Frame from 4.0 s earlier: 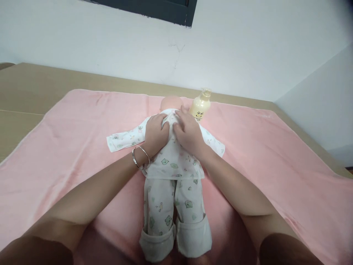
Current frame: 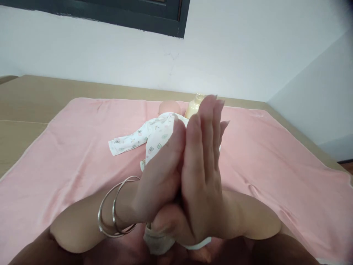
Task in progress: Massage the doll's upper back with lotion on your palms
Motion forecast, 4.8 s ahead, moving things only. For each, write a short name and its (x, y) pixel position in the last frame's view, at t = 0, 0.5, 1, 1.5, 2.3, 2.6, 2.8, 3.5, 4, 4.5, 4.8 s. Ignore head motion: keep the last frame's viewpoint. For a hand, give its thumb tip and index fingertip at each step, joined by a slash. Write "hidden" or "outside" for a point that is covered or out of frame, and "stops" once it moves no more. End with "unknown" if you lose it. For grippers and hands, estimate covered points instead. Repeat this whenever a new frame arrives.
baby doll in white patterned pajamas: (163, 144) (163, 144) (163, 144) (163, 144) (177, 169) (176, 169) (175, 169) (171, 168) (171, 168) (168, 169) (171, 168)
right hand: (149, 196)/(155, 122) (179, 192)/(196, 96) (173, 164)/(170, 107) (170, 131)/(161, 119) (171, 128)/(168, 119) (172, 126)/(173, 117) (170, 132)/(165, 122) (173, 128)/(176, 124) (173, 131)/(172, 128) (176, 127)/(176, 124) (174, 129)/(173, 124)

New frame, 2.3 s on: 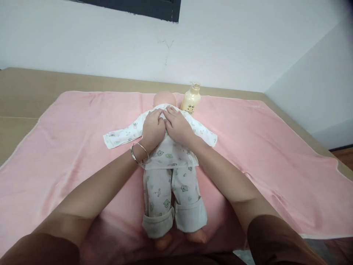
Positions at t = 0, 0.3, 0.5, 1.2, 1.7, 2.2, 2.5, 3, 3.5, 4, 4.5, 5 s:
baby doll in white patterned pajamas: (170, 156) (169, 157) (168, 156) (164, 155) (164, 156) (161, 157) (164, 156) (165, 156) (166, 157) (167, 155) (166, 156) (165, 157)
left hand: (160, 119)/(167, 112) (162, 120)/(161, 111) (160, 120)/(163, 112) (162, 121)/(161, 118) (161, 119)/(162, 122) (166, 120)/(166, 124) (161, 114)/(161, 121) (161, 115)/(161, 119) (163, 119)/(161, 122) (164, 122)/(166, 125) (163, 116)/(162, 114) (163, 116)/(161, 113)
right hand: (166, 120)/(163, 111) (167, 118)/(169, 109) (165, 123)/(160, 114) (168, 120)/(172, 116) (168, 122)/(168, 120) (171, 118)/(172, 116) (170, 121)/(168, 116) (170, 119)/(171, 110) (170, 120)/(170, 114) (169, 118)/(172, 108) (167, 119)/(168, 111) (167, 119)/(169, 110)

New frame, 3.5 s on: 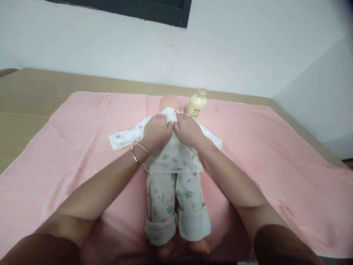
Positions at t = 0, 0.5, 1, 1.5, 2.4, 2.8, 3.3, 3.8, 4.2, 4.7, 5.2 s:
left hand: (169, 121)/(166, 124) (169, 124)/(172, 127) (169, 118)/(167, 116) (169, 118)/(167, 115) (167, 122)/(166, 124) (171, 126)/(170, 121) (165, 118)/(165, 122) (168, 122)/(169, 126) (166, 119)/(167, 120) stops
right hand: (175, 122)/(176, 117) (175, 120)/(177, 110) (173, 121)/(174, 113) (173, 122)/(174, 112) (173, 124)/(177, 117) (176, 118)/(177, 118) (171, 127)/(170, 119) (174, 121)/(175, 118) (173, 120)/(172, 117) (174, 123)/(167, 116) (174, 122)/(168, 111)

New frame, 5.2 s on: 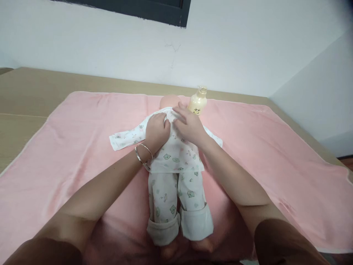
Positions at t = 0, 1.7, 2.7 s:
left hand: (166, 121)/(169, 119) (187, 91)/(192, 88) (170, 72)/(181, 74)
right hand: (175, 122)/(168, 111) (205, 90)/(203, 72) (194, 100)/(195, 84)

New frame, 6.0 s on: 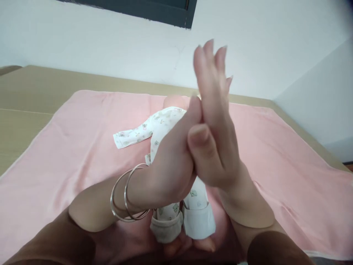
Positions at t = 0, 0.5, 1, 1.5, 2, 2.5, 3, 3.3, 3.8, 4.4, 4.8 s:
left hand: (181, 91)/(238, 95) (150, 83)/(185, 85) (158, 101)/(165, 103) (167, 117)/(171, 113) (167, 118)/(171, 115) (169, 117)/(169, 114) (172, 123)/(174, 124) (172, 119)/(171, 122) (173, 125)/(173, 128) (171, 118)/(172, 120) (174, 123)/(173, 123)
right hand: (195, 113)/(181, 60) (145, 160)/(152, 101) (167, 123)/(164, 117) (172, 128)/(171, 116) (171, 128)/(171, 115) (179, 119)/(182, 120) (178, 118)/(181, 114) (177, 121)/(181, 116) (178, 119)/(181, 113) stops

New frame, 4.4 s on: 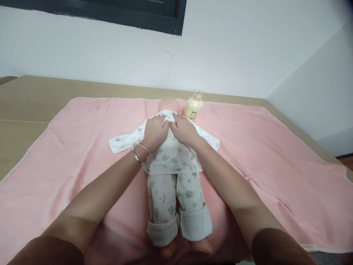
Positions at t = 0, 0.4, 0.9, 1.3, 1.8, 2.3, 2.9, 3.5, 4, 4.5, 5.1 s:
left hand: (166, 121)/(167, 123) (168, 126)/(167, 126) (164, 120)/(164, 127) (165, 123)/(167, 126) (166, 127)/(167, 131) (166, 120)/(166, 126) (158, 107)/(163, 110) (154, 100)/(160, 105) (175, 101)/(180, 108) (176, 77)/(189, 83) (166, 84)/(189, 86)
right hand: (171, 122)/(172, 116) (172, 121)/(174, 115) (170, 124)/(173, 123) (171, 124)/(175, 121) (173, 121)/(175, 119) (175, 119)/(174, 113) (168, 127)/(162, 118) (166, 126)/(159, 119) (189, 101)/(182, 90) (188, 98)/(187, 85) (188, 99)/(187, 86)

